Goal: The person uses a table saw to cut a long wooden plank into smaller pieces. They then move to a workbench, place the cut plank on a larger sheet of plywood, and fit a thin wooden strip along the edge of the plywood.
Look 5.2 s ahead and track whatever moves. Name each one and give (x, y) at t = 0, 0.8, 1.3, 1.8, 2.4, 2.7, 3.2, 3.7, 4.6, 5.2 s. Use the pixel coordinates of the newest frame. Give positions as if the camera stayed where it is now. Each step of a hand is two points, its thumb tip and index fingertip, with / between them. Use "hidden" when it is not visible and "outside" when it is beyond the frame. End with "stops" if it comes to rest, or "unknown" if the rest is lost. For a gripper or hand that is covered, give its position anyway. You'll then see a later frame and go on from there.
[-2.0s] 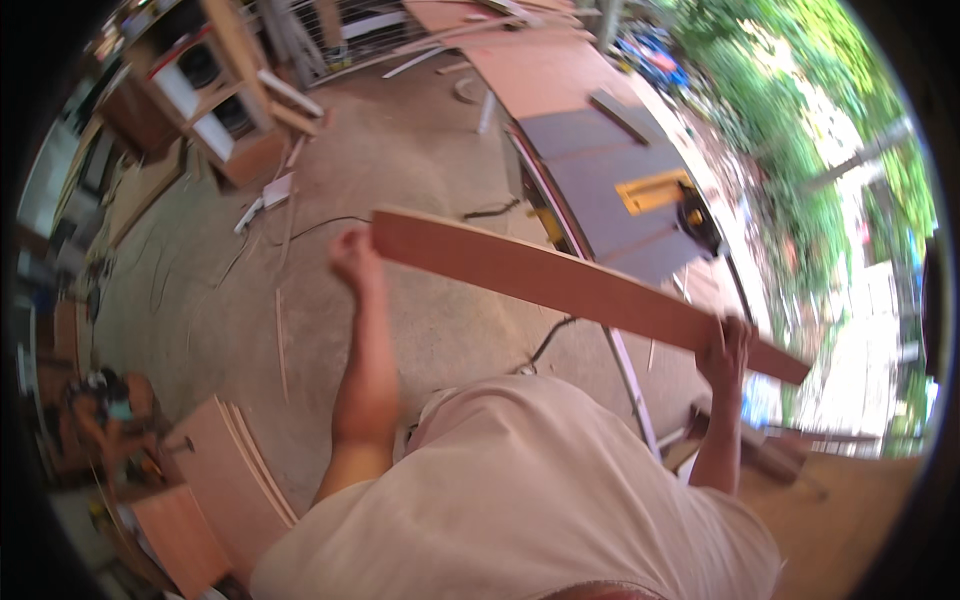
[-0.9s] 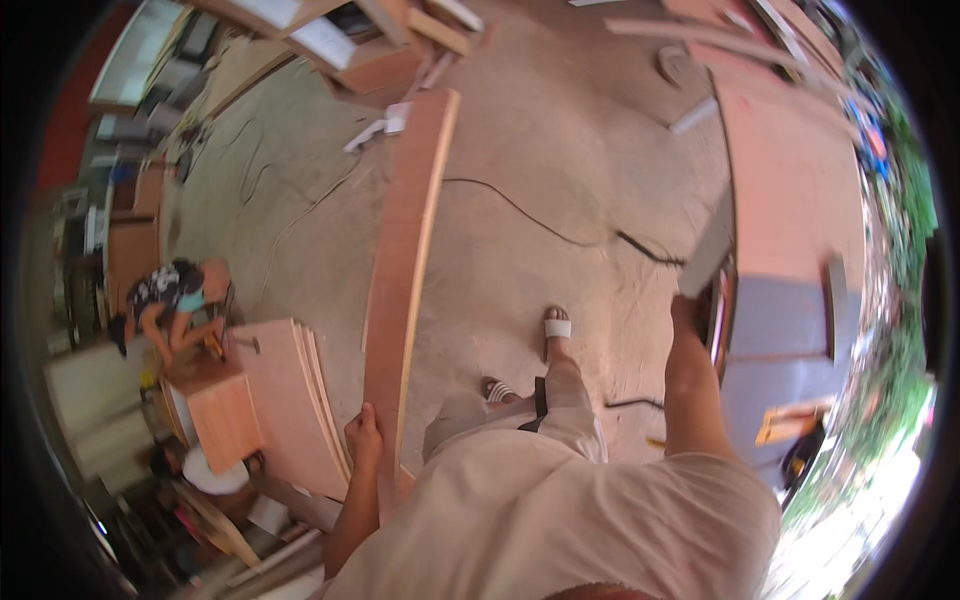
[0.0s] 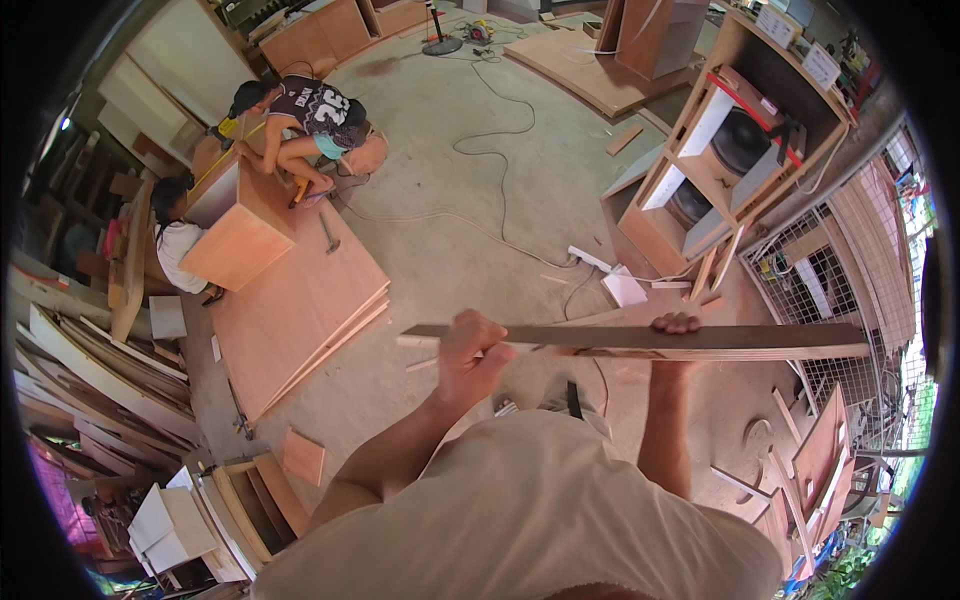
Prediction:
long wide plywood plank: (645, 342) (611, 28) (583, 25) (578, 2) outside outside outside outside outside outside
left hand: (509, 345)/(499, 345) outside outside outside outside outside outside outside outside outside
right hand: (715, 327)/(694, 329) (631, 56)/(618, 60) (628, 41)/(619, 37) (598, 16)/(591, 19) outside outside outside outside outside outside

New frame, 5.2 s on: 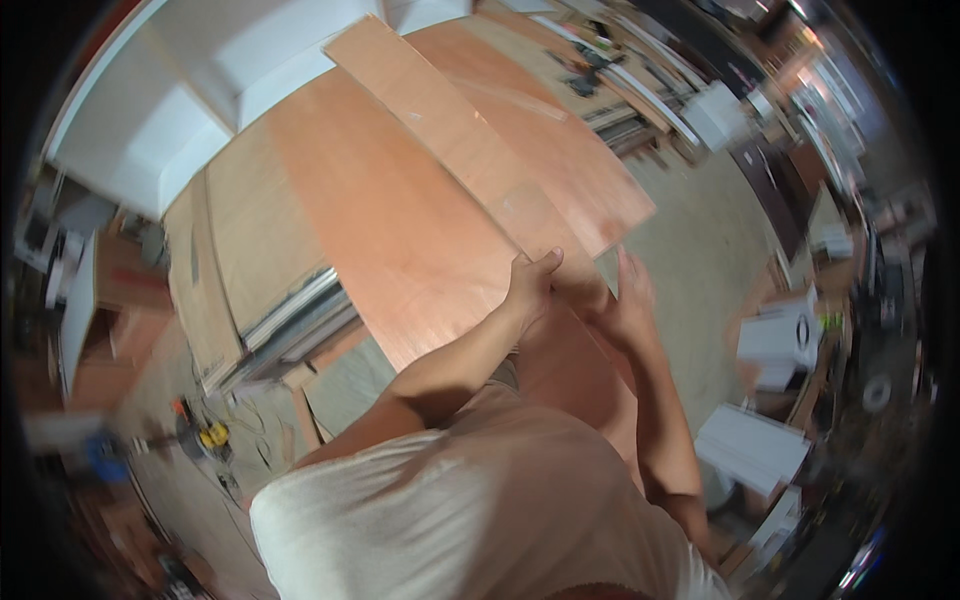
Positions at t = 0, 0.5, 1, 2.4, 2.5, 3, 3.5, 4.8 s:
long wide plywood plank: (502, 195) (498, 252) (504, 273) (544, 279) (544, 279) (544, 279) (544, 279) (583, 244)
left hand: (558, 248)/(563, 241) (509, 249)/(536, 248) (513, 279)/(528, 289) (779, 176)/(720, 151) (843, 201)/(783, 138) (779, 299)/(702, 242) (630, 356)/(600, 353) (594, 255)/(572, 225)
right hand: (587, 311)/(625, 247) (619, 287)/(611, 242) (590, 225)/(564, 195) (600, 230)/(581, 205) (603, 228)/(586, 205) (646, 240)/(640, 224) (691, 266)/(690, 267) (648, 229)/(635, 214)

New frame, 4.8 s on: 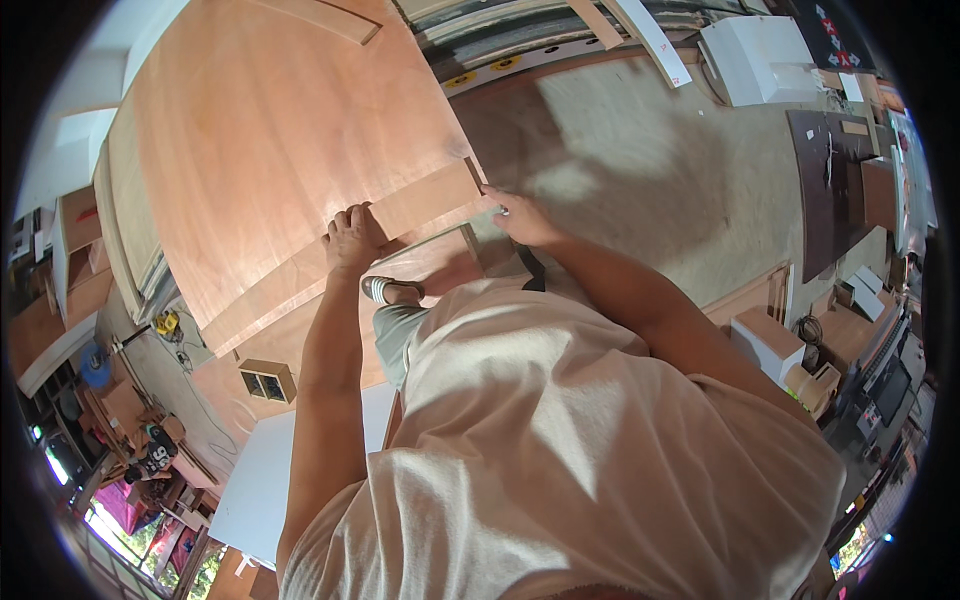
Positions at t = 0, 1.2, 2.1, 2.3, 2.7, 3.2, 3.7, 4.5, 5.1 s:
long wide plywood plank: (342, 252) (344, 253) (344, 251) (324, 265) (294, 267) (279, 271) (291, 260) (315, 247) (342, 248)
left hand: (382, 251)/(360, 204) (396, 247)/(363, 204) (402, 245)/(374, 202) (402, 241)/(359, 199) (270, 305)/(269, 324) (260, 300)/(256, 316) (276, 301)/(260, 314) (276, 314)/(256, 324) (307, 374)/(297, 370)
right hand: (495, 218)/(486, 186) (505, 215)/(483, 188) (585, 225)/(588, 206) (566, 201)/(561, 185) (335, 252)/(300, 224) (321, 277)/(293, 237) (329, 269)/(299, 237) (320, 282)/(282, 245) (478, 301)/(497, 275)

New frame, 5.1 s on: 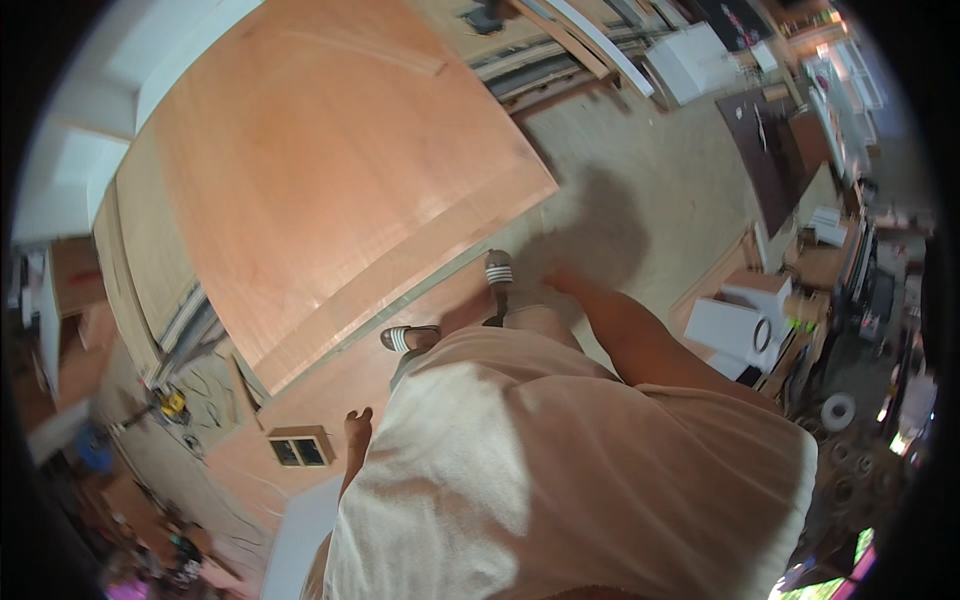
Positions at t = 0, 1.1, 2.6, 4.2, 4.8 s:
long wide plywood plank: (402, 267) (410, 252) (400, 269) (382, 279) (382, 279)
thin wooden strip with one white face: (588, 30) (588, 30) (588, 30) outside outside
left hand: (370, 406)/(354, 408) (447, 255)/(426, 213) (455, 247)/(427, 202) (541, 308)/(530, 320) (539, 290)/(523, 305)
right hand: (539, 289)/(547, 267) (518, 206)/(530, 194) (596, 280)/(601, 277) (608, 77)/(598, 49) (596, 53)/(577, 47)

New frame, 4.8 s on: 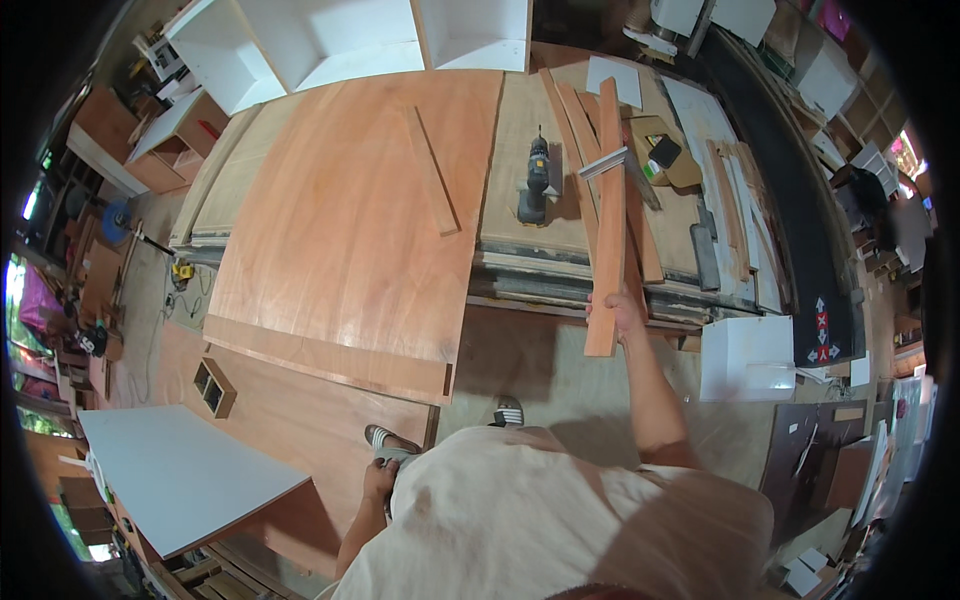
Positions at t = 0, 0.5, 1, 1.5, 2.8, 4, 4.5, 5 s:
thin wooden strip with one white face: (610, 202) (584, 177) (510, 144) (165, 251) (146, 287) (201, 262) (199, 265) (184, 266)
left hand: (394, 461)/(382, 460) (395, 467)/(381, 466) (383, 464)/(375, 464) (186, 296)/(200, 273) (186, 372)/(180, 367) (230, 346)/(228, 338) (229, 350)/(228, 339) (218, 331)/(228, 332)
right hand: (607, 301)/(599, 284) (595, 234)/(572, 211) (551, 279)/(531, 246) (352, 374)/(332, 350) (217, 225)/(216, 228) (255, 198)/(255, 201) (255, 211)/(256, 211) (238, 264)/(234, 249)

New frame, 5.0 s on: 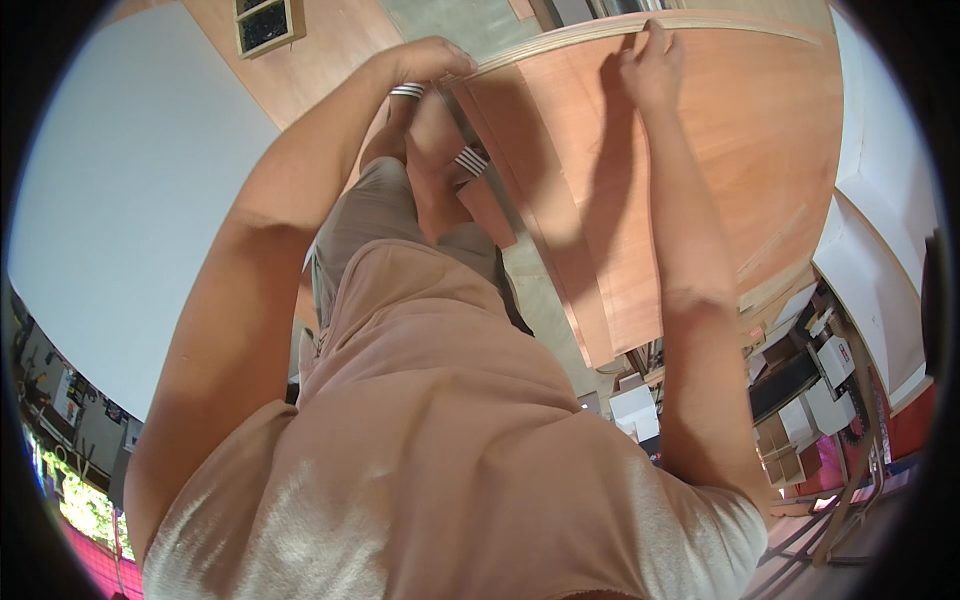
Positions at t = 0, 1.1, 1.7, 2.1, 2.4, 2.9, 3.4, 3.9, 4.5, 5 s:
long wide plywood plank: (558, 210) (558, 211) (554, 204) (553, 197) (551, 197) stops
thin wooden strip with one white face: (653, 22) (648, 23) (643, 22) (640, 25) (645, 24) (636, 24) stops
left hand: (474, 70)/(474, 70) (471, 65)/(466, 69) (483, 66)/(487, 65) (485, 65)/(465, 71) (458, 78)/(465, 72) (455, 85)/(463, 83) (447, 80)/(458, 80) (445, 82)/(457, 81) (444, 83)/(455, 83) (441, 79)/(452, 75)
right hand: (628, 49)/(650, 25) (531, 215)/(575, 190) (536, 222)/(579, 191) (533, 220)/(583, 189) (567, 116)/(604, 78) (594, 36)/(588, 30) (594, 36)/(590, 30) (590, 33)/(589, 28) (575, 54)/(597, 23) (525, 200)/(567, 159)

